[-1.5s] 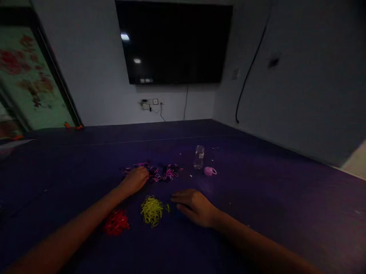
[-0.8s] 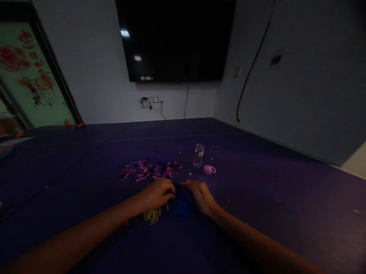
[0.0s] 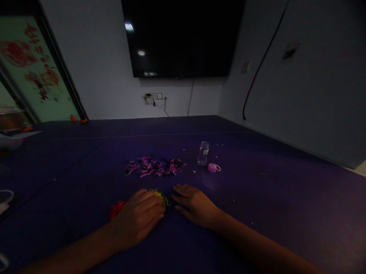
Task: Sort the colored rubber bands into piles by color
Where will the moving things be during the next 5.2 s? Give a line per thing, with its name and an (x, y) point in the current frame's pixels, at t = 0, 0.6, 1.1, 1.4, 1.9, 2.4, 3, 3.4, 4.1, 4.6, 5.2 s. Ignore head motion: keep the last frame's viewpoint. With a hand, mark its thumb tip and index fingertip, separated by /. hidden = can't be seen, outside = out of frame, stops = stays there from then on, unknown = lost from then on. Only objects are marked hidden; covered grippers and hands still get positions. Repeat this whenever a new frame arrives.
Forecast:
left hand: (162, 215)/(166, 216) (171, 262)/(163, 262) (165, 244)/(153, 256) (153, 230)/(148, 237) (137, 218)/(146, 201) (136, 236)/(142, 203) (130, 243)/(138, 226) (125, 217)/(137, 202) (116, 192)/(131, 196) (144, 176)/(146, 177) (147, 182)/(151, 182)
right hand: (177, 209)/(170, 198) (178, 190)/(170, 183) (156, 211)/(146, 201) (144, 214)/(141, 191) (147, 221)/(137, 208) (143, 242)/(142, 211) (177, 203)/(172, 190) (188, 235)/(175, 221) (200, 188)/(187, 192) (175, 169)/(174, 172) (175, 180)/(167, 179)

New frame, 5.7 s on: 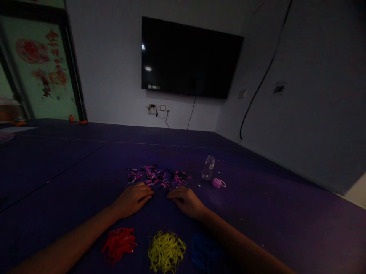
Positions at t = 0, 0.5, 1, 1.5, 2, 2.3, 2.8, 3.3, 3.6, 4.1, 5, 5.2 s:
small bunch of black rubber bands: (158, 197) (160, 199) (160, 203) (157, 204) (155, 204) (153, 205) (153, 205) (154, 203) (154, 201) (156, 198) stops
left hand: (152, 198)/(157, 197) (155, 205)/(162, 199) (155, 208)/(161, 206) (155, 205)/(163, 191) (155, 204)/(162, 196) (155, 220)/(160, 199) (152, 226)/(160, 198) (144, 233)/(160, 196) (149, 227)/(160, 193) (154, 208)/(160, 187) (156, 201)/(163, 188) (159, 199)/(165, 187)
right hand: (173, 200)/(164, 201) (177, 197)/(164, 194) (175, 202)/(161, 200) (173, 202)/(159, 198) (173, 201)/(160, 197) (173, 203)/(160, 198) (172, 203)/(160, 199) (172, 203)/(160, 199) (170, 205)/(158, 201) (171, 202)/(159, 195) (175, 191)/(168, 187) (173, 188)/(167, 185)

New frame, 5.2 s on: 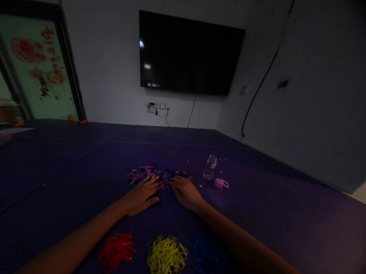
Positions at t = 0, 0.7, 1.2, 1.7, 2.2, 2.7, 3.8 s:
left hand: (159, 200)/(165, 188) (153, 190)/(157, 188) (151, 184)/(152, 191) (146, 178)/(148, 187) (147, 179)/(150, 182) (153, 188)/(155, 189) (146, 186)/(154, 182)
right hand: (174, 188)/(167, 185) (174, 195)/(166, 192) stops

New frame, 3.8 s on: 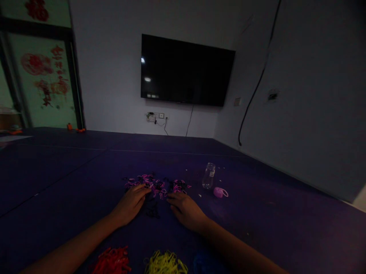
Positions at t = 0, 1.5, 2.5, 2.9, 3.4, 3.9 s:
left hand: (143, 197)/(152, 192) (151, 205)/(158, 201) (158, 224)/(166, 213) (158, 223)/(161, 220) (159, 226)/(161, 219) (159, 227)/(160, 210)

